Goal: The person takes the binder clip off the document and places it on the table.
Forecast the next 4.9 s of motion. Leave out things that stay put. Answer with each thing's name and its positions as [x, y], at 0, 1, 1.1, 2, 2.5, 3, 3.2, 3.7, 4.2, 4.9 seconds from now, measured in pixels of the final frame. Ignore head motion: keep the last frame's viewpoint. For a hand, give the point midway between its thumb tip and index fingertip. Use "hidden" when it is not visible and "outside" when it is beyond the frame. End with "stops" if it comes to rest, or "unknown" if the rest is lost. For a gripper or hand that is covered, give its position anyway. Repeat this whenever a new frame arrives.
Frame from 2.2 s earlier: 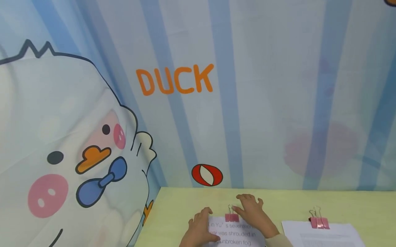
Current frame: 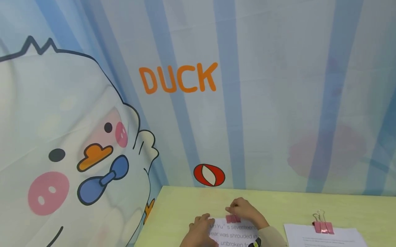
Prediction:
pink binder clip: [233, 218] [231, 212] [231, 211] [237, 206] [243, 208] [253, 214] [258, 216] [267, 218] [276, 227] [276, 237]
right hand: [225, 203] [224, 198] [224, 196] [229, 191] [235, 193] [245, 196] [249, 198] [258, 199] [266, 207] [266, 215]

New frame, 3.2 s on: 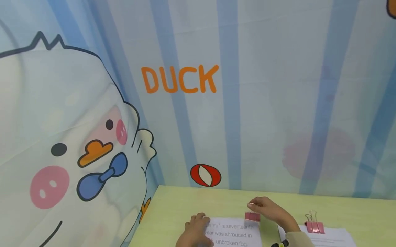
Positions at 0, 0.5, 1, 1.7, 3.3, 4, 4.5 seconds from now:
pink binder clip: [252, 215] [261, 217] [270, 226] [270, 236] [269, 238] stops
left hand: [210, 224] [210, 225] [210, 225] [210, 225] [210, 226] [213, 216] [230, 209]
right hand: [244, 199] [253, 199] [260, 207] [260, 215] [259, 215] [264, 207] [276, 204]

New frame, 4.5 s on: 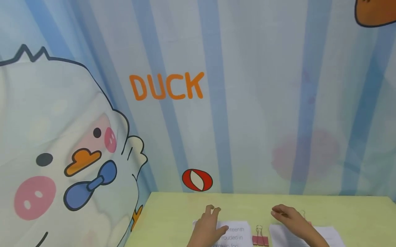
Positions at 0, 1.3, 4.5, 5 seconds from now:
left hand: [222, 212] [266, 225] unknown
right hand: [266, 204] [294, 198] [291, 202] [293, 198]

